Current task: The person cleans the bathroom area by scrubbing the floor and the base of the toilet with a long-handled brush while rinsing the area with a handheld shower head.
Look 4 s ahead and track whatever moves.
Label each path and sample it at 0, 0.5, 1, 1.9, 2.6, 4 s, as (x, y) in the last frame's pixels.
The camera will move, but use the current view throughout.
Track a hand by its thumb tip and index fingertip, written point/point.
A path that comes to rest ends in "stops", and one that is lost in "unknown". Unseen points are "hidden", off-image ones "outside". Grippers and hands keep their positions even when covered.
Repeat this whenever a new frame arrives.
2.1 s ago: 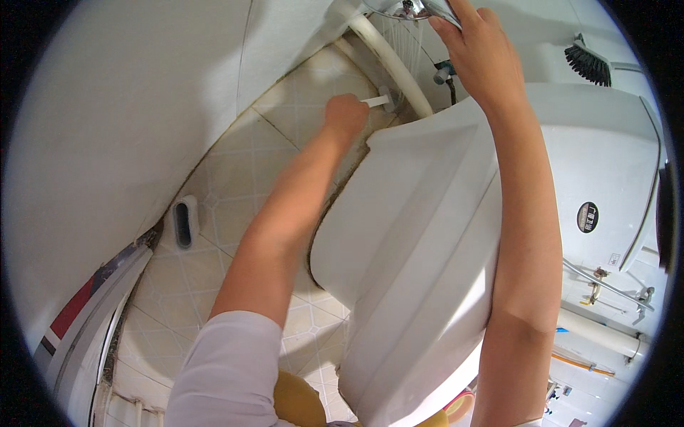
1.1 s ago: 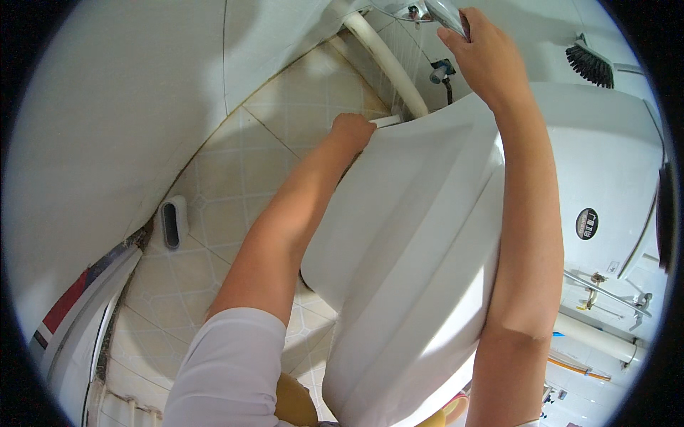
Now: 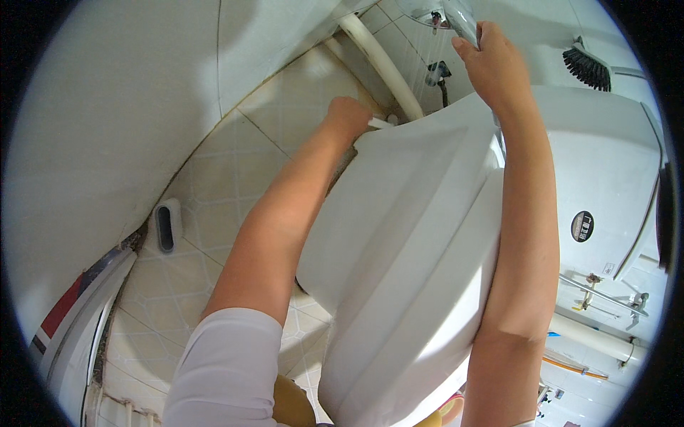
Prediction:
white long-handled scrub brush: (379, 124) (353, 104) (375, 109) (321, 65) (338, 114) (354, 122)
chrome handheld shower head: (446, 14) (407, 16) (413, 13) (442, 8) (456, 8) (392, 41)
left hand: (362, 121)/(364, 120) (325, 110)/(332, 106) (355, 120)/(357, 117) (305, 95)/(310, 77) (309, 151)/(322, 128) (332, 148)/(342, 135)
right hand: (457, 37)/(480, 31) (433, 43)/(446, 39) (433, 30)/(445, 20) (441, 9)/(462, 6) (461, 36)/(457, 19) (421, 78)/(431, 57)

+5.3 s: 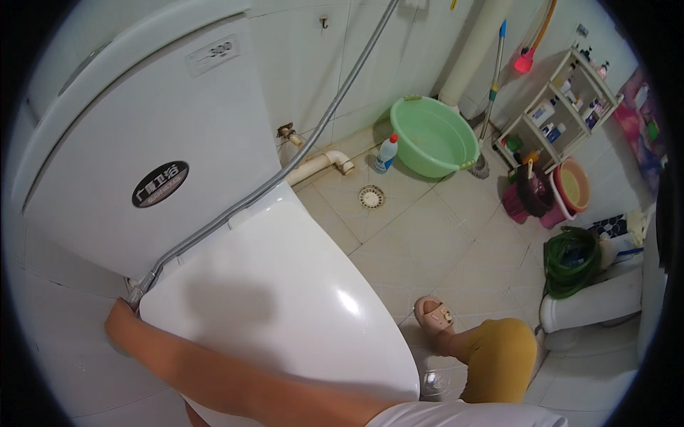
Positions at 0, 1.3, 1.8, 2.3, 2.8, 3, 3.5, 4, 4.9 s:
white long-handled scrub brush: hidden (200, 292) (193, 302) (202, 275) (149, 297) (174, 270) (183, 266) (185, 308) (165, 268)
chrome handheld shower head: (135, 292) (111, 301) (111, 286) (114, 294) (107, 292) (107, 291) (108, 290) (108, 289) (100, 276)
right hand: (121, 337)/(118, 328) (124, 294)/(113, 277) (117, 288)/(116, 265) (119, 297)/(119, 276) (114, 294)/(114, 273) (114, 293)/(116, 272) (114, 292)/(116, 268) (115, 291)/(116, 268) (110, 282)/(109, 255)

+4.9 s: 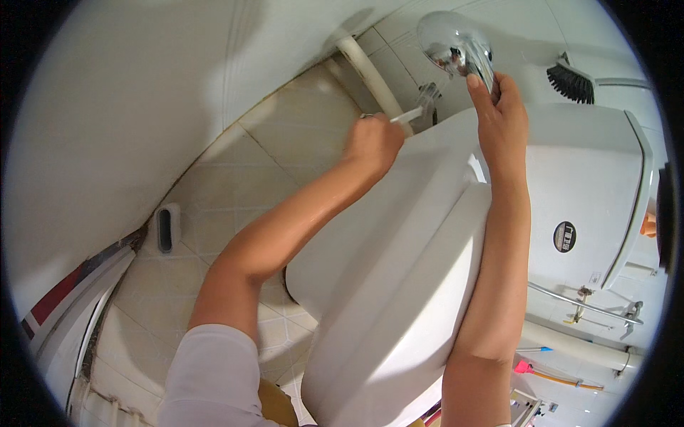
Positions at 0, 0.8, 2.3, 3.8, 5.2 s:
white long-handled scrub brush: (408, 115) (405, 111) (384, 106) (386, 86) (375, 98)
chrome handheld shower head: (461, 47) (463, 39) (485, 40) (474, 37) (492, 32)
left hand: (389, 138)/(388, 134) (385, 129)/(386, 123) (366, 128)/(373, 115) (371, 116)/(372, 108) (362, 124)/(365, 111)
right hand: (470, 77)/(486, 81) (470, 71)/(488, 78) (486, 71)/(502, 80) (476, 70)/(495, 76) (493, 65)/(506, 77)

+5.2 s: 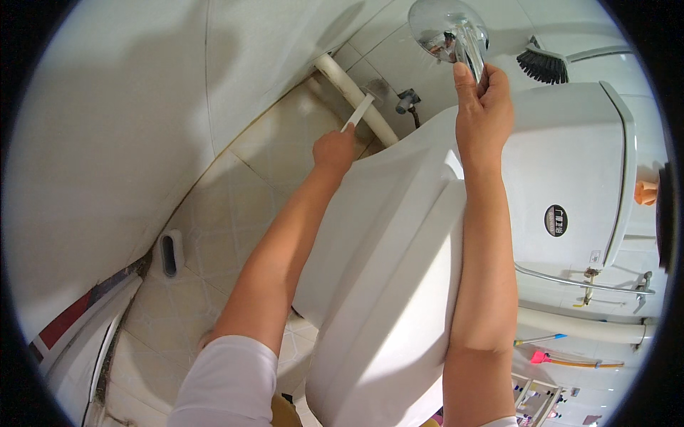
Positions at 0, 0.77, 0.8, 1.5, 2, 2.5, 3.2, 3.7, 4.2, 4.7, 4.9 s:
white long-handled scrub brush: (359, 112) (394, 111) (394, 111) (326, 76) (292, 88) (317, 55) (325, 160) (226, 194) (230, 209) (245, 289) (225, 288)
chrome handheld shower head: (454, 33) (481, 37) (478, 35) (506, 26) (524, 24) (503, 21) (383, 42) (343, 98) (383, 295) (362, 420) outside
left hand: (349, 139)/(351, 125) (378, 141)/(378, 130) (377, 140)/(378, 130) (315, 95)/(321, 81) (263, 109)/(278, 88) (271, 93)/(295, 70) (296, 179)/(300, 167) (211, 240)/(212, 216) (215, 253)/(220, 232) (218, 295)/(223, 285) (195, 287)/(196, 277)
right hand: (458, 66)/(475, 74) (478, 68)/(495, 79) (476, 67)/(492, 78) (504, 68)/(506, 73) (523, 71)/(514, 71) (509, 66)/(501, 67) (430, 81)/(425, 73) (395, 135)/(407, 110) (419, 377)/(459, 308) outside/(408, 424) outside

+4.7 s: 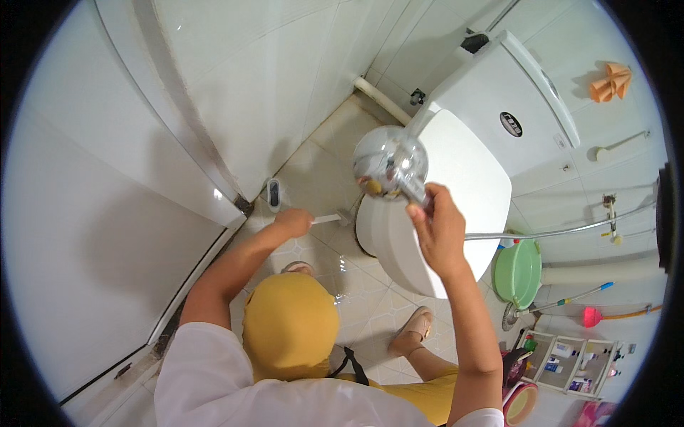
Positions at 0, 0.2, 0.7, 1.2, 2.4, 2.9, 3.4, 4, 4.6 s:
white long-handled scrub brush: (326, 219) (314, 210) (310, 215) (354, 265) (383, 271) (371, 269) (389, 264) (374, 260) (384, 256)
chrome handheld shower head: (394, 167) (370, 223) (362, 312) (423, 348) (465, 350) (475, 329) (546, 241) (544, 181) (535, 164)
left hand: (306, 222)/(310, 219) (294, 206)/(294, 204) (299, 214)/(299, 208) (343, 283)/(340, 278) (361, 284)/(370, 277) (361, 278)/(374, 266) (363, 281)/(375, 269) (340, 286)/(359, 269) (339, 285)/(355, 269)
right hand: (409, 207)/(425, 191) (387, 260)/(404, 239) (384, 334)/(392, 318) (443, 357)/(446, 349) (476, 365)/(477, 356) (483, 346)/(484, 337) (532, 265)/(540, 257) (535, 188)/(535, 194) (527, 171)/(529, 178)

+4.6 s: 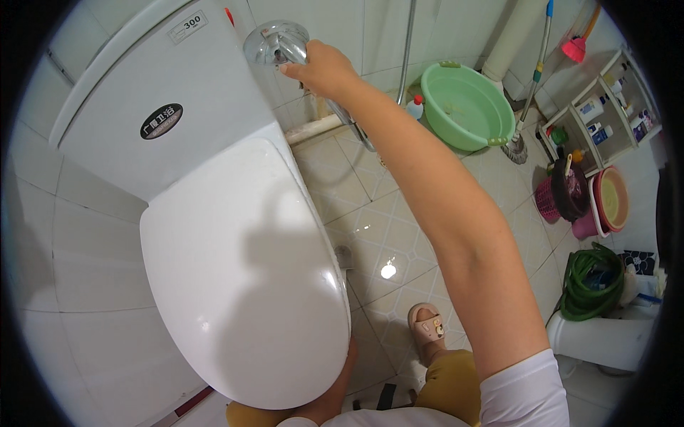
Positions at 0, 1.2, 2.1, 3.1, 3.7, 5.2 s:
white long-handled scrub brush: (344, 269) (339, 237) (333, 169) (350, 142) (346, 139) (362, 164)
chrome handheld shower head: (281, 49) (365, 106) (421, 107) (435, 106) (445, 109) (478, 116)
left hand: (342, 331)/(335, 311) (361, 278)/(348, 256) (349, 198)/(335, 183) (359, 164)/(350, 152) (342, 164)/(342, 149) (365, 191)/(360, 180)
right hand: (284, 72)/(306, 65) (377, 141)/(385, 129) (427, 139)/(424, 131) (434, 131)/(434, 127) (438, 132)/(442, 126) (475, 141)/(476, 138)

